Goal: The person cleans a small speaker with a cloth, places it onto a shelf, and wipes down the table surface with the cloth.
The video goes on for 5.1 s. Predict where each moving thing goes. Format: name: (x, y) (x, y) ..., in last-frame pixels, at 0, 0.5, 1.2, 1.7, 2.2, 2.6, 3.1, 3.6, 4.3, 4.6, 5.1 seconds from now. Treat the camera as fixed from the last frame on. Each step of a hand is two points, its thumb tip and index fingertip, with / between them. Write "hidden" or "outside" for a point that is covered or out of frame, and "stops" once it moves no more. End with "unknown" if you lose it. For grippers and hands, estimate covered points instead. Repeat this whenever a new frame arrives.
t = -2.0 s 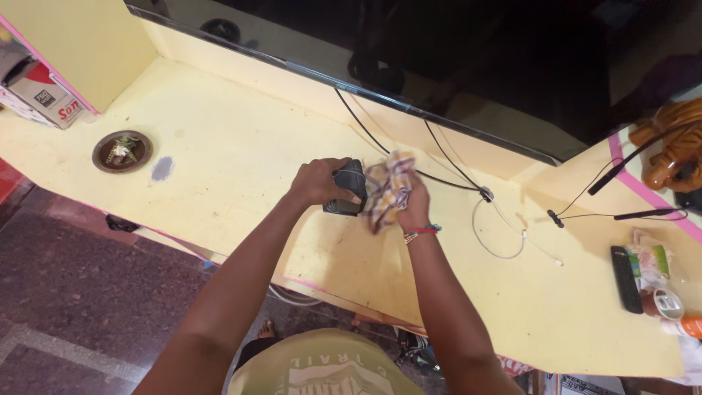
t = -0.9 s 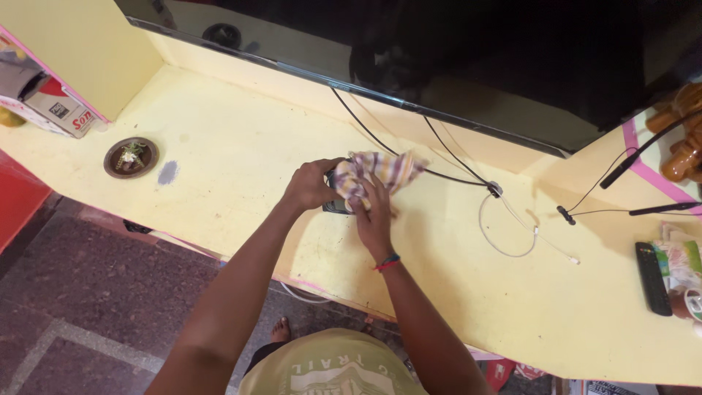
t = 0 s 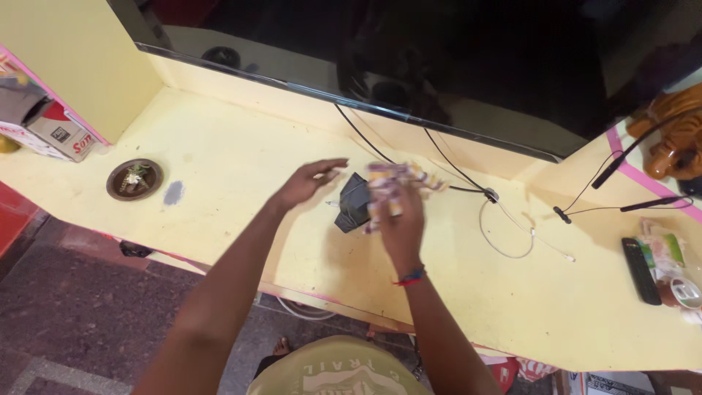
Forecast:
small black speaker: (353, 203) (343, 209) (342, 201) (350, 209) (336, 214) (336, 212) (351, 201) (353, 203) (354, 203) (352, 196) (324, 171)
checkered cloth: (395, 187) (357, 181) (367, 178) (371, 184) (361, 190) (370, 191) (399, 205) (390, 194) (431, 208) (421, 224) (349, 168)
left hand: (333, 169)/(341, 159) (327, 168)/(345, 171) (330, 201)/(355, 174) (352, 184)/(357, 174) (348, 178)/(357, 167) (345, 180)/(356, 172) (344, 194)/(354, 174) (343, 206)/(348, 184) (347, 226)/(345, 159) (350, 210)/(352, 167) (328, 157)/(330, 151)
right hand: (382, 195)/(392, 182) (354, 202)/(362, 174) (352, 185)/(373, 170) (364, 189)/(373, 172) (355, 223)/(349, 195) (357, 211)/(352, 189) (409, 199)/(413, 189) (397, 188)/(397, 181) (447, 218)/(444, 209) (432, 230)/(431, 219) (350, 199)/(348, 181)

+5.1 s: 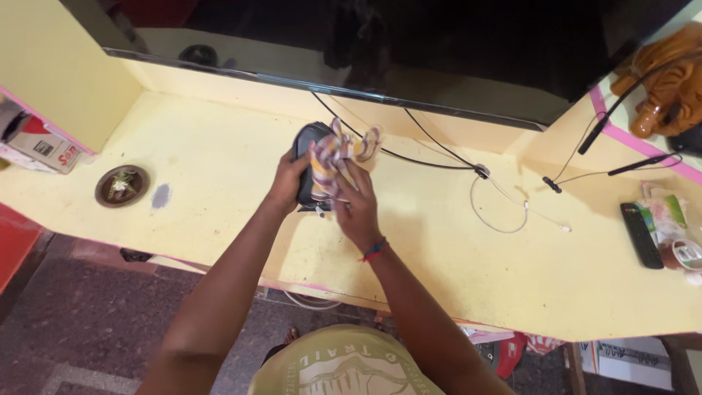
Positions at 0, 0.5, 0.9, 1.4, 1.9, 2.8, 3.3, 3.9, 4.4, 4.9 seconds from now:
small black speaker: (310, 165) (299, 164) (307, 169) (312, 170) (303, 176) (301, 181) (304, 177) (282, 162) (293, 162) (295, 165)
checkered cloth: (338, 159) (344, 173) (336, 188) (343, 186) (359, 194) (363, 186) (353, 188) (332, 221) (338, 197) (369, 211)
left hand: (317, 150)/(320, 143) (301, 141)/(294, 131) (310, 145)/(297, 141) (311, 143)/(301, 143) (299, 147)/(309, 157) (287, 150)/(283, 174) (307, 155)/(282, 178) (258, 155)/(259, 134) (267, 138)/(275, 137) (288, 142)/(271, 145)
right hand: (342, 191)/(338, 173) (319, 173)/(330, 161) (329, 187)/(331, 167) (332, 192)/(335, 169) (349, 184)/(346, 165) (387, 186)/(377, 183) (336, 200)/(351, 175) (347, 185)/(341, 178) (339, 208)/(336, 187) (386, 188)/(370, 180)

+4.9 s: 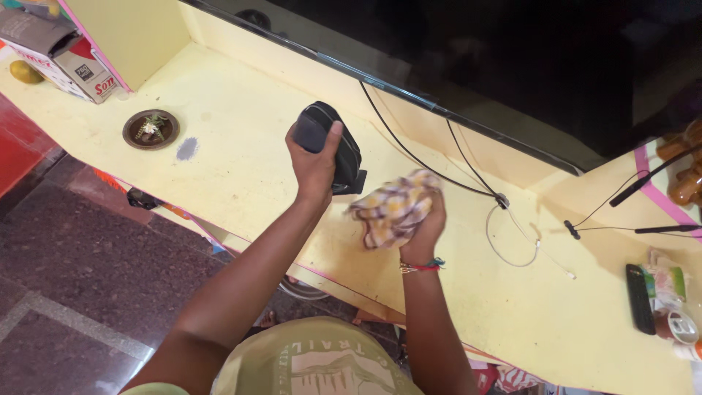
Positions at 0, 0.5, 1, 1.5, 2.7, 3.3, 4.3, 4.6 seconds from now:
small black speaker: (332, 147) (333, 151) (343, 150) (349, 156) (361, 169) (374, 177) (369, 201) (343, 175)
checkered cloth: (395, 208) (369, 195) (368, 215) (373, 225) (381, 232) (375, 242) (374, 251) (411, 221)
left hand: (334, 122)/(312, 122) (355, 136)/(323, 128) (334, 132)/(342, 123) (338, 144)/(345, 128) (347, 175)/(364, 129) (365, 201)/(388, 135) (355, 212)/(377, 167) (341, 176)/(341, 151)
right hand: (417, 190)/(404, 179) (366, 203)/(369, 195) (380, 213)/(365, 197) (379, 208)/(374, 195) (383, 221)/(387, 200) (392, 219)/(386, 220) (395, 207)/(391, 202) (443, 207)/(438, 198)

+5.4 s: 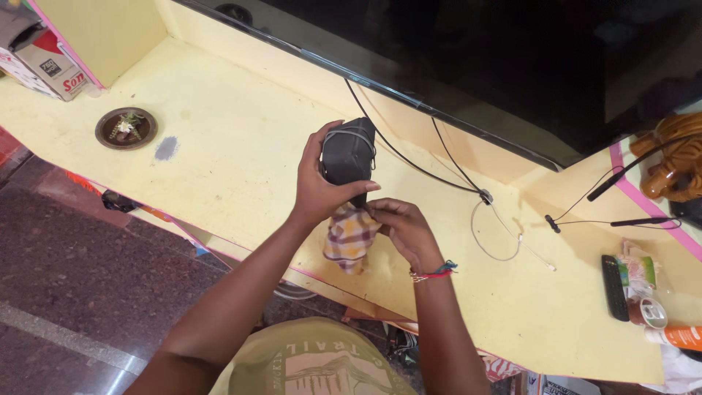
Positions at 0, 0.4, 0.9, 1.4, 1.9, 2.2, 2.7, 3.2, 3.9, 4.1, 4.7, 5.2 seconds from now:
small black speaker: (349, 157) (355, 163) (361, 176) (359, 199) (322, 150) (338, 151) (360, 162) (366, 191) (335, 159) (339, 158) (373, 148) (335, 154)
checkered cloth: (351, 235) (360, 236) (364, 241) (382, 255) (392, 235) (346, 241) (357, 248) (386, 246) (351, 222) (352, 226) (363, 231) (386, 234)
left hand: (374, 185)/(339, 123) (382, 189)/(351, 128) (378, 194)/(356, 137) (328, 184)/(367, 173) (330, 145)/(305, 127) (347, 155)/(318, 126) (366, 183)/(356, 123) (350, 185)/(364, 155) (332, 137)/(311, 145) (338, 137)/(313, 145) (346, 178)/(333, 95) (321, 133)/(336, 125)
right hand: (379, 209)/(371, 206) (381, 205)/(377, 204) (385, 201)/(390, 197) (394, 184)/(397, 179) (401, 202)/(402, 195) (382, 184)/(385, 182) (392, 183)/(396, 180) (420, 172)/(425, 169) (376, 188)/(378, 179) (351, 207)/(370, 183) (388, 187)/(391, 170) (410, 179)/(413, 166)

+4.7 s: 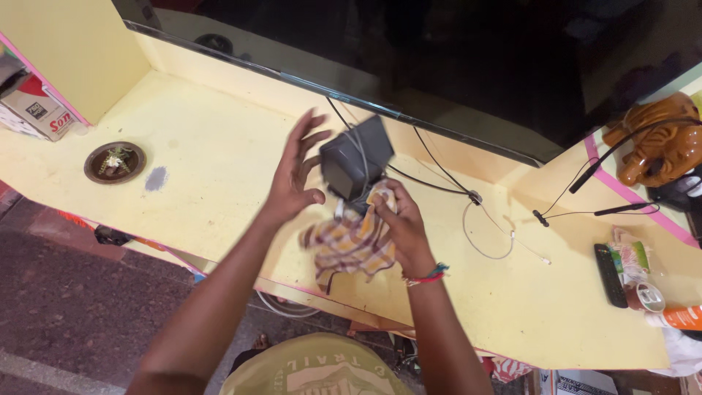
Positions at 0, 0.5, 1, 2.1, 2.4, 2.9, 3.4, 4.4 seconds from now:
small black speaker: (355, 160) (318, 169) (301, 160) (318, 175) (326, 169) (327, 170) (349, 179) (383, 182)
checkered cloth: (353, 241) (376, 242) (364, 221) (310, 251) (333, 247) (338, 240) (335, 248) (353, 249)
left hand: (328, 192)/(309, 114) (302, 150)/(317, 142) (280, 141)/(296, 135) (287, 159)/(315, 129) (304, 156)/(323, 133) (307, 157)/(324, 143) (307, 152)/(355, 132) (289, 144)/(319, 103)
right hand: (373, 196)/(375, 179) (394, 186)/(396, 174) (398, 196)/(397, 183) (353, 199)/(345, 192) (360, 196)/(354, 191) (376, 183)/(356, 177) (335, 213)/(355, 188) (383, 207)/(377, 188)

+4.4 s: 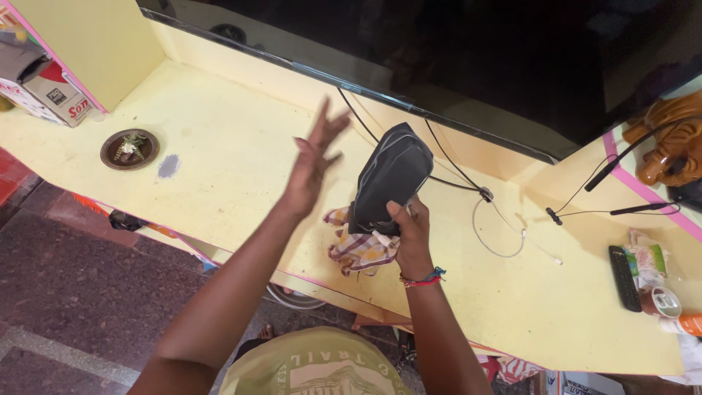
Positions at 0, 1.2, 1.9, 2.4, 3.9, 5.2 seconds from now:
small black speaker: (392, 180) (394, 176) (338, 147) (319, 137) (309, 157) (334, 174)
checkered cloth: (360, 246) (361, 246) (368, 219) (383, 221) (361, 231) (377, 194)
left hand: (297, 140)/(329, 100) (305, 120)/(353, 107) (343, 142)/(347, 126) (328, 132)/(320, 109) (297, 161)/(308, 130) (314, 167)/(343, 156)
right hand: (390, 204)/(385, 185) (404, 191)/(378, 187) (399, 185)/(392, 162) (406, 192)/(409, 173) (374, 192)/(362, 174) (385, 175)/(381, 169)

